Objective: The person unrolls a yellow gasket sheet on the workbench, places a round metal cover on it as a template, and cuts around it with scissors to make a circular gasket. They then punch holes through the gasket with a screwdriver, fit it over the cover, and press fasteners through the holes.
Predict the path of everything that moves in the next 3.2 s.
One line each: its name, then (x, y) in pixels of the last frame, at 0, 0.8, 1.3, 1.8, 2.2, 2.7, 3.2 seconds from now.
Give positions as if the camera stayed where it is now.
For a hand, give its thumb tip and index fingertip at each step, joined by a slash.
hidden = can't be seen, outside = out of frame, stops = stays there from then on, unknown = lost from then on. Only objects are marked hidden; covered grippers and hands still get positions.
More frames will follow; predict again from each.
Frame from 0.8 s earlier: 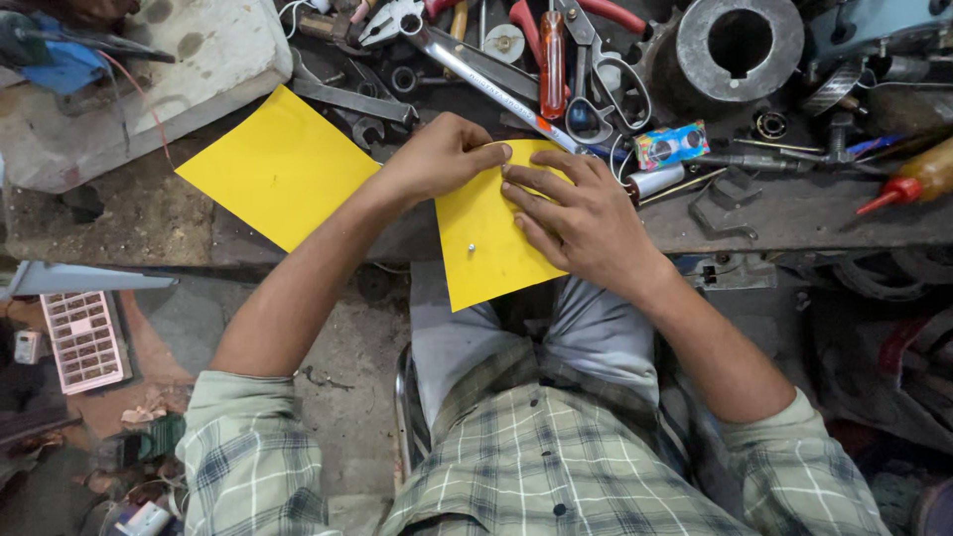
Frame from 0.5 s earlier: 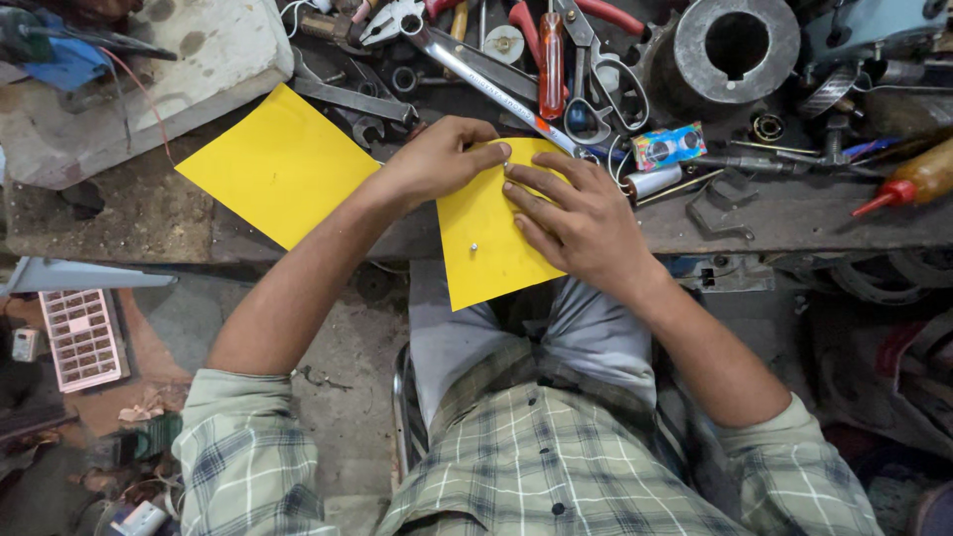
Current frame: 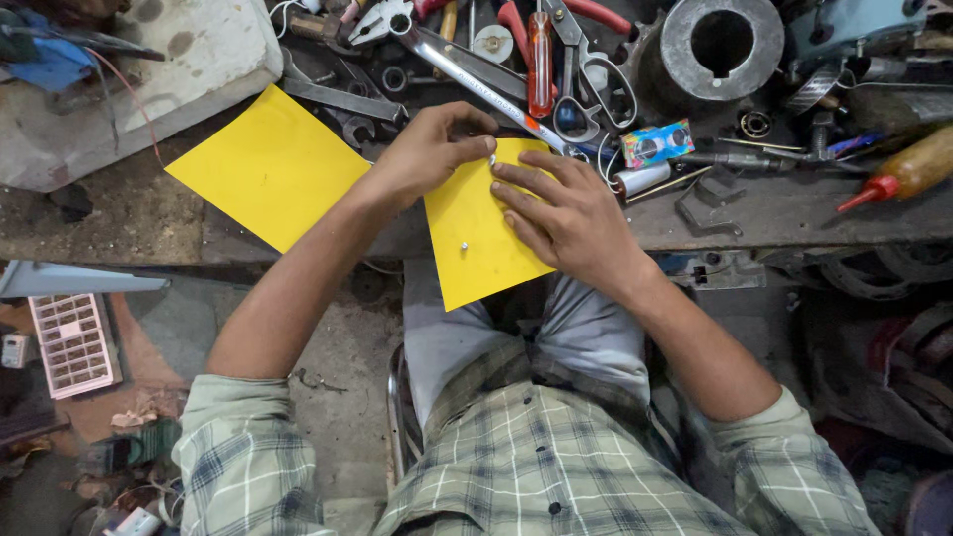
yellow gasket with rounded end: (482, 235) (501, 224) (503, 221) (504, 223) (495, 219) (491, 230) (484, 243)
small silver screw: (493, 159) (485, 164) (484, 171) (483, 178) (473, 174) (474, 179) (475, 183)
left hand: (498, 142)/(498, 134) (483, 167)/(484, 120) (476, 172)/(472, 129) (464, 188)/(447, 153) (458, 183)/(435, 137) (461, 191)/(438, 144) (467, 187)/(444, 144)
right hand: (510, 218)/(497, 188) (495, 156)/(499, 116) (487, 168)/(498, 164) (490, 133)/(500, 160) (493, 174)/(475, 162) (498, 164)/(487, 140) (493, 196)/(490, 178)

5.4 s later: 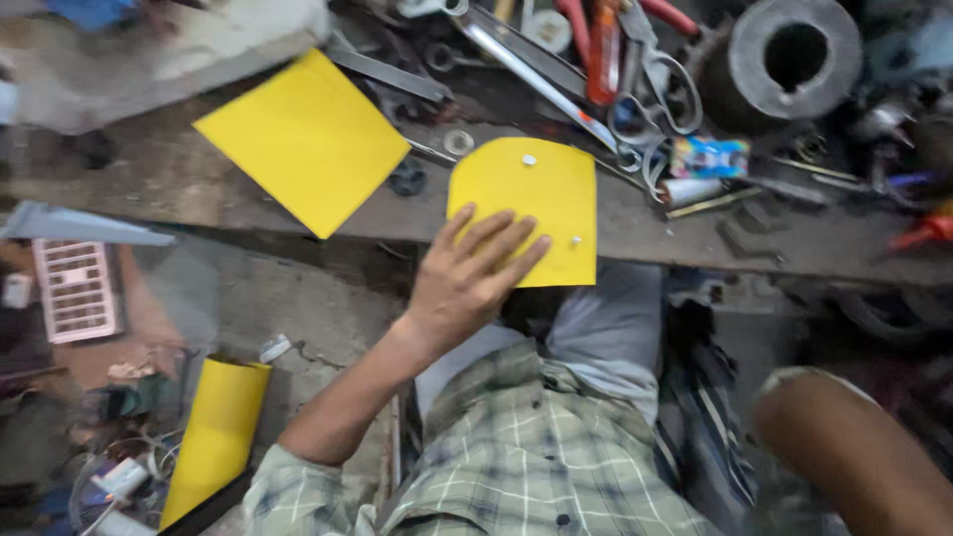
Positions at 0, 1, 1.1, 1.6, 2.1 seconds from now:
yellow gasket with rounded end: (527, 201) (529, 180) (531, 183) (537, 187) (537, 196)
left hand: (516, 267)/(547, 235) (527, 261)/(541, 216) (527, 259)/(543, 217) (534, 255)/(544, 221) (530, 265)/(547, 226)

